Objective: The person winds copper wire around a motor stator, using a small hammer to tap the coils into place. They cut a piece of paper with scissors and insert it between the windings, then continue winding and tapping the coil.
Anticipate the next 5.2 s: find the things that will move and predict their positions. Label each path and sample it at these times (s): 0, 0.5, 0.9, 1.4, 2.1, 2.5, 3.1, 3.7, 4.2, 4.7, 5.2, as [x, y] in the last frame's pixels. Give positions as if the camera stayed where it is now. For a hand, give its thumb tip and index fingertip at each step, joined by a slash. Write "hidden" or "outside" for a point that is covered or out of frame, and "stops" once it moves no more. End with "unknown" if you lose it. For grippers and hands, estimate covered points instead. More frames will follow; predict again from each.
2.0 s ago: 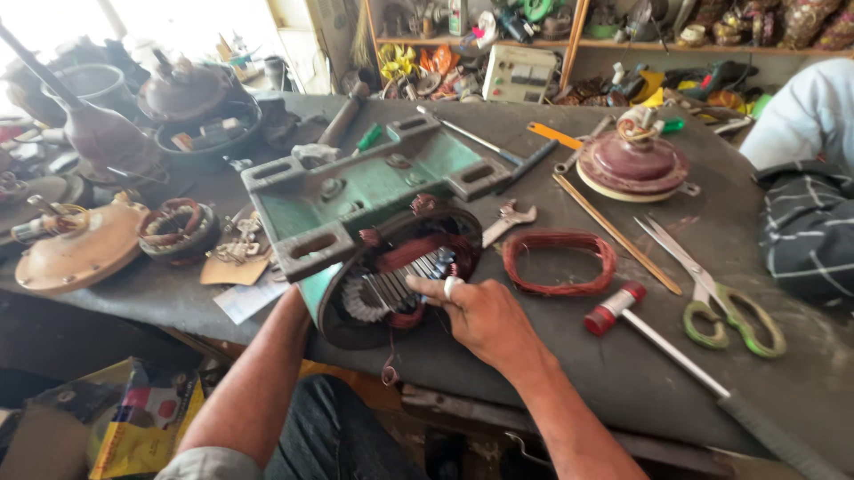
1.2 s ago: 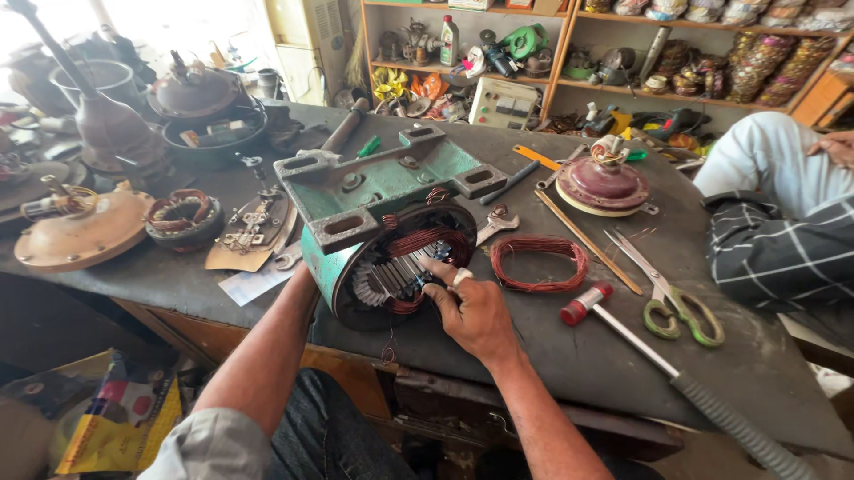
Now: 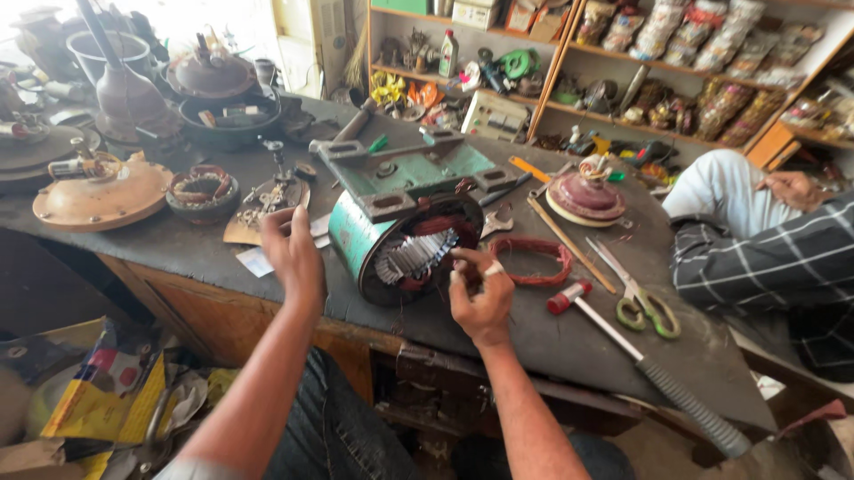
green motor stator housing: [411, 213] [412, 211] [392, 205] [407, 206] [409, 206] [411, 206] [410, 207] [412, 196] [408, 197] [409, 205] [405, 207]
small red-headed mallet: [632, 353] [632, 353] [632, 353] [632, 353] [632, 353] [632, 353] [632, 353] [632, 353] [632, 353] [634, 349] [484, 344]
left hand: [319, 212]/[308, 209] [360, 275]/[334, 199] [353, 273]/[315, 212] [391, 306]/[401, 268] [397, 286]/[402, 269] [394, 293]/[398, 275] [399, 298]/[397, 279] [386, 281]/[383, 288] [387, 291]/[390, 288] [404, 305]/[408, 288] [441, 270]/[416, 278]
right hand: [455, 272]/[453, 252] [410, 293]/[408, 276] [399, 296]/[400, 278] [398, 294]/[413, 248] [406, 290]/[416, 254] [407, 290]/[410, 249] [405, 293]/[410, 264] [423, 269]/[420, 268] [419, 275]/[416, 266] [604, 328]/[605, 312] [456, 364]/[450, 345]

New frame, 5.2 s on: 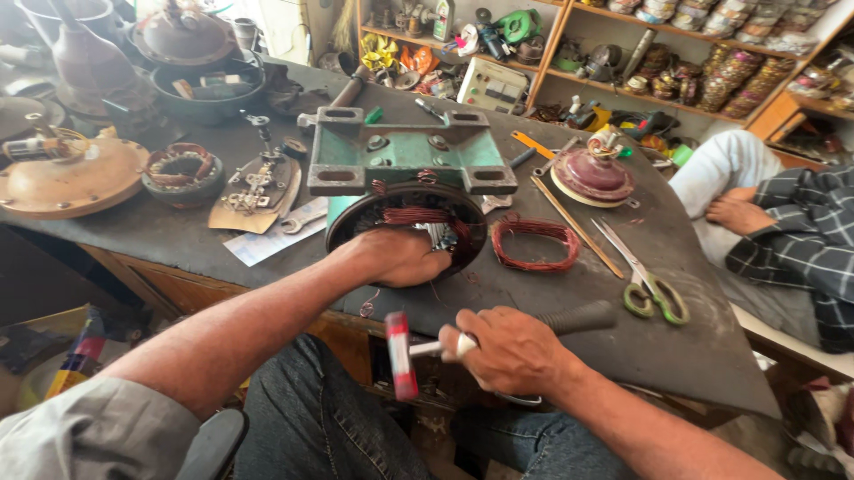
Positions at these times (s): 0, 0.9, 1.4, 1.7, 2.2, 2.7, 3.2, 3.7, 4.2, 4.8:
small red-headed mallet: [494, 339] [490, 319] [484, 323] [490, 311] [491, 317] [520, 403] [468, 382] [468, 370] [475, 353] [467, 351]
left hand: [445, 257]/[418, 264] [450, 254]/[422, 267] [449, 258]/[419, 269] [449, 255]/[422, 268] [446, 262]/[420, 271] [375, 284]/[342, 268] [394, 268]/[327, 237] [387, 284]/[393, 267] [398, 287]/[394, 276] [391, 284]/[393, 275]
right hand: [462, 355]/[456, 337] [464, 322]/[451, 311] [460, 328]/[442, 312] [465, 318]/[447, 302] [472, 326]/[456, 312] [496, 364]/[492, 332] [461, 344]/[468, 303] [460, 340]/[470, 301] [462, 323]/[460, 287] [450, 324]/[447, 289]

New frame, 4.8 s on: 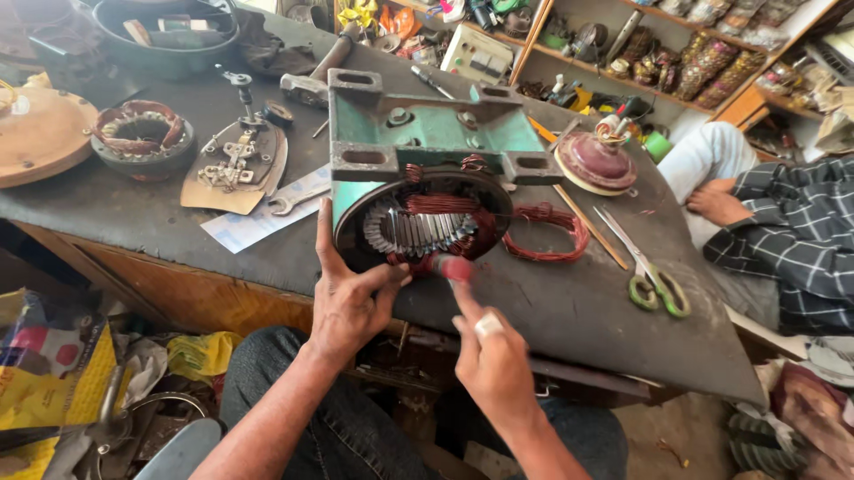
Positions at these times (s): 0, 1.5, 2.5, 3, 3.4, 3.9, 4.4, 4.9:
green motor stator housing: [426, 175] [425, 181] [414, 177] [401, 171] [415, 181] [408, 175] [425, 175] [417, 170]
small red-headed mallet: [491, 353] [498, 371] [676, 345] stops
left hand: [400, 276]/[403, 267] [409, 277]/[343, 251] [349, 248]/[336, 224] [477, 311]/[447, 259] [527, 269]/[493, 217] [476, 318]/[482, 278] [423, 266]/[420, 252] [428, 259]/[418, 255]
right hand: [465, 320]/[463, 283] [467, 325]/[466, 292] [360, 244]/[440, 198] [465, 207]/[470, 173] [479, 170]/[479, 156] [485, 209]/[492, 182] [480, 280]/[483, 257] [440, 266]/[437, 251]

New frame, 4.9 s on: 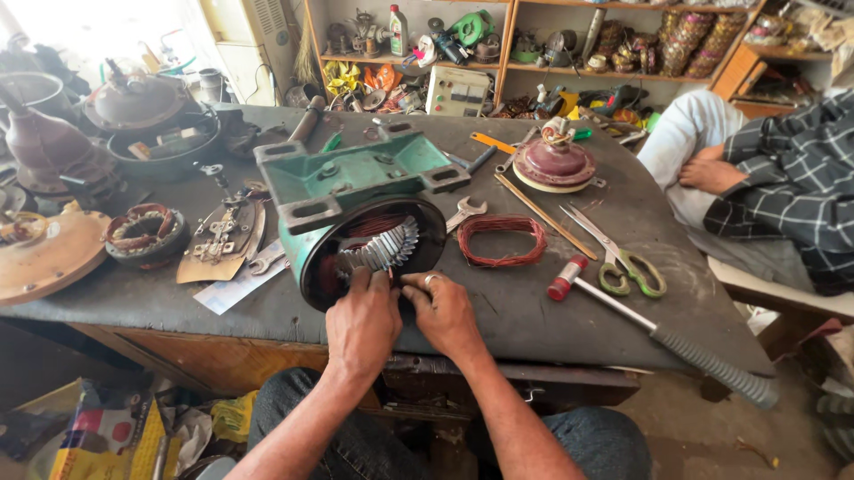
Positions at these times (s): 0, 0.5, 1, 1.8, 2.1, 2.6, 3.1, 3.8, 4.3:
left hand: [393, 288]/[384, 286] [382, 318]/[361, 261] [385, 309]/[366, 258] [380, 324]/[361, 278] [389, 322]/[365, 260] [375, 295]/[374, 256] [376, 292]/[372, 261] [371, 333]/[357, 309] [379, 318]/[368, 292]
right hand: [409, 292]/[406, 279] [405, 299]/[405, 257] [387, 292]/[379, 250] [386, 296]/[374, 243] [381, 292]/[380, 264] [392, 277]/[397, 269] [394, 276]/[399, 279] [408, 296]/[412, 272] [383, 296]/[391, 288]

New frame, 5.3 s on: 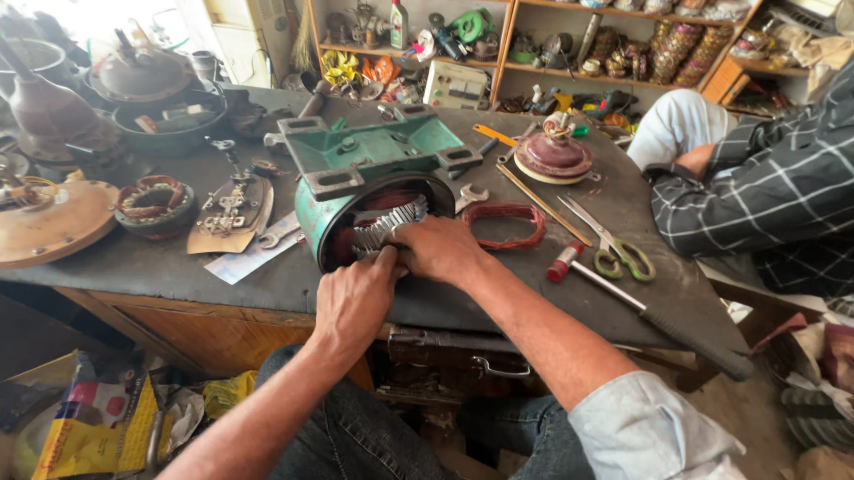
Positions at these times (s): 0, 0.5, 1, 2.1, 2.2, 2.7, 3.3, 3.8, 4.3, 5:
green motor stator housing: [376, 189] [373, 192] [379, 192] [390, 204] stops
small red-headed mallet: [639, 307] [639, 307] [636, 304] [397, 368] [403, 370] [423, 362] [417, 352] [428, 343] [395, 358] [425, 363]
left hand: [395, 268]/[386, 265] [386, 284]/[387, 278] [270, 205]/[269, 197] [359, 219]/[373, 213] [359, 219]/[374, 212] [358, 223]/[371, 214] stops
right hand: [402, 258]/[391, 242] [401, 259]/[398, 255] [617, 305]/[620, 280] [410, 348]/[402, 347] [416, 342]/[408, 344] [424, 341]/[446, 302] [432, 333]/[455, 295] [427, 322]/[442, 282] [403, 344]/[419, 302] [423, 339]/[439, 298]

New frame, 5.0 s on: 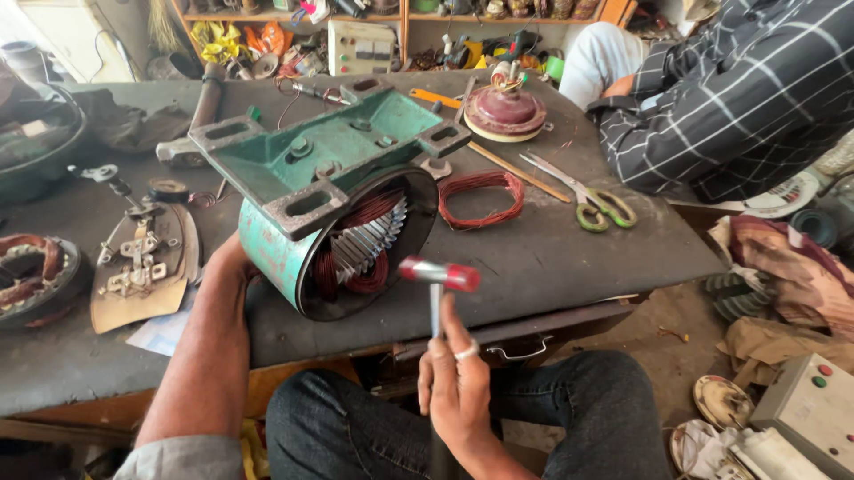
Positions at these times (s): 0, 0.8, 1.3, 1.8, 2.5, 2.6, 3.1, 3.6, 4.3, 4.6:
green motor stator housing: [336, 197] [335, 202] [329, 204] [327, 207] [328, 198] [332, 197] [340, 194] [308, 201] [358, 218] [323, 198]
small red-headed mallet: [438, 369] [605, 255] [597, 234] stops
left hand: [304, 233]/[313, 210] [297, 236]/[306, 218] [287, 224]/[292, 208] [269, 214]/[270, 197] [279, 203]/[281, 198] [236, 178]/[243, 179] [318, 120]/[296, 121] [170, 129]/[150, 125] [393, 83]/[346, 106] [331, 36]/[312, 77]
right hand: [428, 343]/[433, 294] [567, 249]/[558, 214] [368, 303]/[365, 274] [369, 295]/[363, 280] [413, 251]/[410, 239] [439, 232]/[440, 215] [429, 157]/[416, 156] [384, 192]/[375, 174] [317, 374]/[315, 314] [451, 301]/[446, 286]

